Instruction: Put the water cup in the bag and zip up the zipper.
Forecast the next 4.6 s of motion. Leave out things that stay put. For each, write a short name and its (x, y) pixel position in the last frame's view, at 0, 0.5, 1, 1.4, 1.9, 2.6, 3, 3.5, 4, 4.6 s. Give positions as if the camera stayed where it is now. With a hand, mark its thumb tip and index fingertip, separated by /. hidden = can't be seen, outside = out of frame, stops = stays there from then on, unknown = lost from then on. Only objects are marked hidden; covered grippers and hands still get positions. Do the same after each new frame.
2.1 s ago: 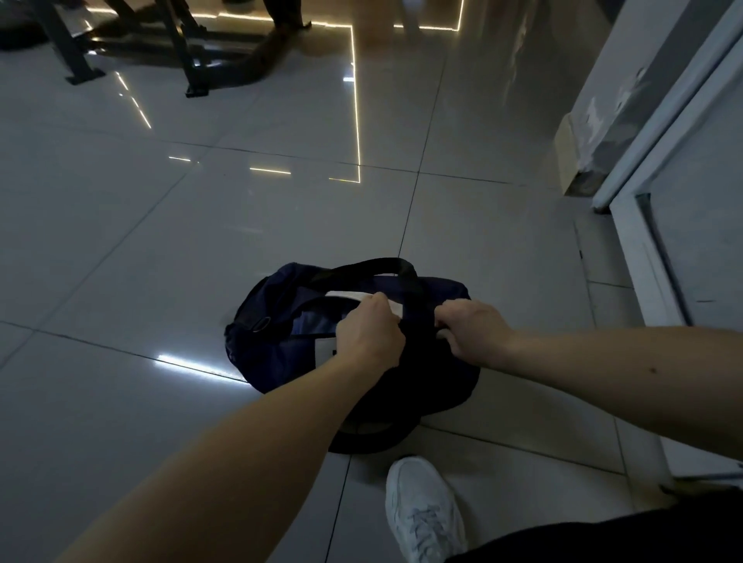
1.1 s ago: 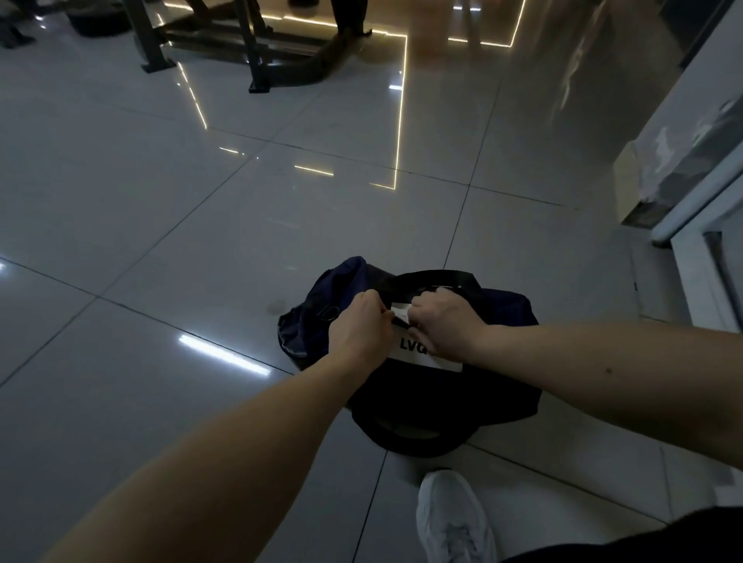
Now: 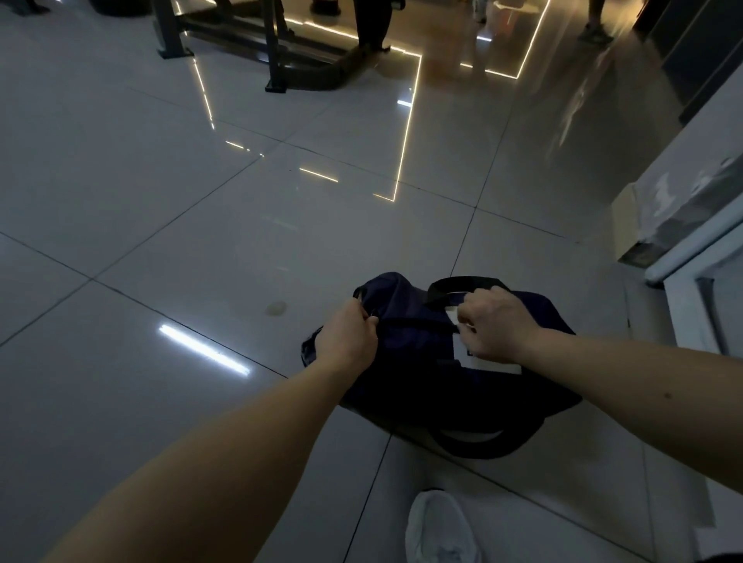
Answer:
navy blue duffel bag: (441, 354) (429, 356) (432, 346) (434, 347) (445, 356) (439, 371) (443, 370) (465, 351) (474, 350) (480, 351)
left hand: (373, 312)/(365, 321) (301, 340)/(300, 341) (319, 354)/(311, 356) (315, 339)/(313, 348) (346, 355)/(332, 337) (325, 369)/(343, 365) (354, 378)/(355, 372) (413, 371)/(411, 364) (409, 377)/(410, 367) (411, 378)/(411, 368)
right hand: (462, 331)/(473, 330) (349, 300)/(351, 299) (344, 333)/(366, 298) (336, 344)/(371, 308) (367, 372)/(357, 335) (334, 421)/(375, 369) (326, 438)/(403, 381) (429, 398)/(465, 353) (382, 435)/(421, 439) (396, 439)/(386, 444)

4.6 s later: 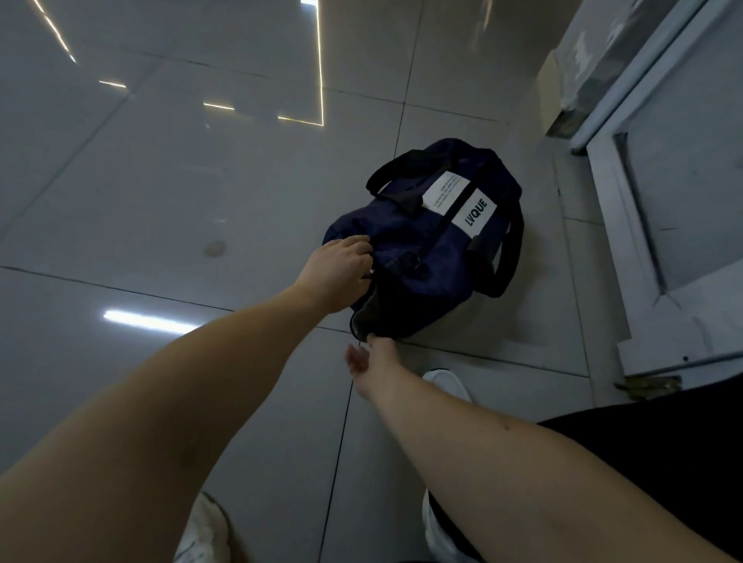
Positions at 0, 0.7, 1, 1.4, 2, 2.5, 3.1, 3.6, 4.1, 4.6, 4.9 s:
left hand: (365, 276)/(364, 267) (351, 281)/(355, 266) (375, 309)/(376, 297) (385, 304)/(382, 301) (387, 305)/(382, 306) (392, 309)/(389, 307) (400, 323)/(403, 315) (409, 315)/(414, 289) (416, 317)/(426, 284) (428, 319)/(435, 280) (407, 325)/(423, 295)
right hand: (363, 336)/(355, 343) (398, 337)/(401, 338) (401, 325)/(406, 324) (407, 343)/(401, 341) (402, 348)/(389, 349) (434, 349)/(421, 348) (436, 339)/(430, 339) (445, 329)/(435, 332) (443, 326)/(436, 330) (459, 325)/(455, 336) (435, 315)/(446, 319)

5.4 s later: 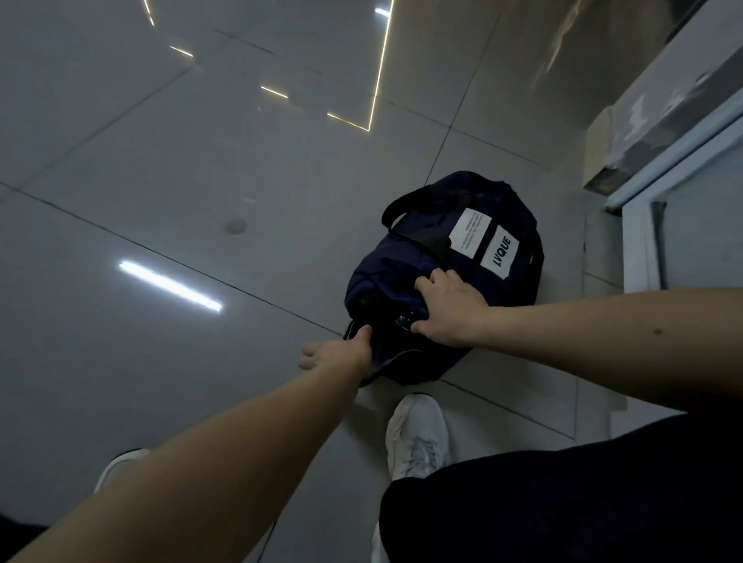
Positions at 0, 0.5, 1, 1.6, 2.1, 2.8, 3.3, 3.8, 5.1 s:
navy blue duffel bag: (445, 273) (441, 269) (427, 262) (426, 261) (427, 262) (425, 259) (441, 262) stops
left hand: (365, 327)/(313, 354) (372, 331)/(369, 330) (365, 332)/(360, 344) (369, 335)/(366, 333) (367, 336)/(356, 318) (384, 303)/(372, 297) (403, 300)/(402, 284) (405, 301)/(408, 283) (417, 319)/(414, 308)
right hand: (410, 326)/(417, 287) (392, 333)/(419, 281) (408, 328)/(380, 305) (395, 336)/(375, 313) (417, 334)/(372, 325) (403, 291)/(383, 283) (425, 352)/(425, 356) (415, 357)/(412, 361) (424, 313)/(418, 323)

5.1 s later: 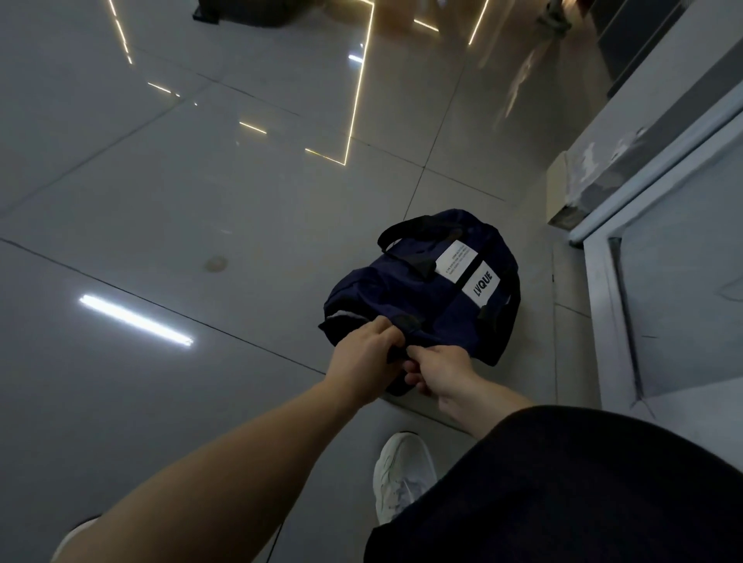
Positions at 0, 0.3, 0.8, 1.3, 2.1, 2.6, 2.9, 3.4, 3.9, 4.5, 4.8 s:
left hand: (403, 357)/(400, 346) (402, 351)/(404, 350) (415, 368)/(396, 358) (395, 350)/(391, 350) (371, 323)/(361, 331) (366, 319)/(361, 328) (355, 313)/(349, 320) (317, 318)/(314, 326) (316, 312)/(298, 321) (379, 327)/(370, 335) (344, 262)/(337, 270)
right hand: (409, 350)/(404, 361) (414, 357)/(400, 360) (417, 379)/(410, 359) (413, 361)/(412, 346) (414, 370)/(425, 375) (366, 336)/(384, 314) (370, 329)/(383, 324) (371, 334)/(386, 334) (363, 319)/(386, 327) (486, 296)/(483, 302) (488, 310)/(478, 317)

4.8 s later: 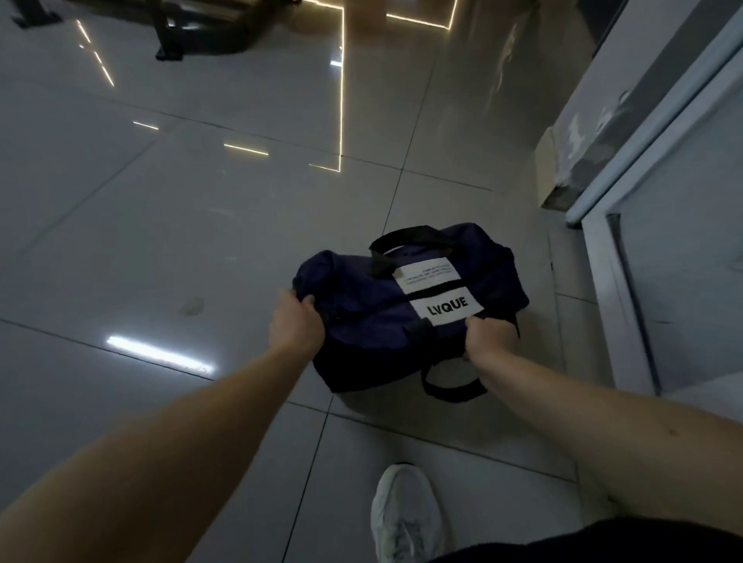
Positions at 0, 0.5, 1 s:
navy blue duffel bag: (409, 308) (463, 316) (469, 321)
left hand: (307, 295)/(304, 303) (377, 274)/(368, 270) (375, 290)/(366, 293)
right hand: (470, 323)/(461, 333) (486, 352)/(475, 362) (490, 378)/(475, 400)

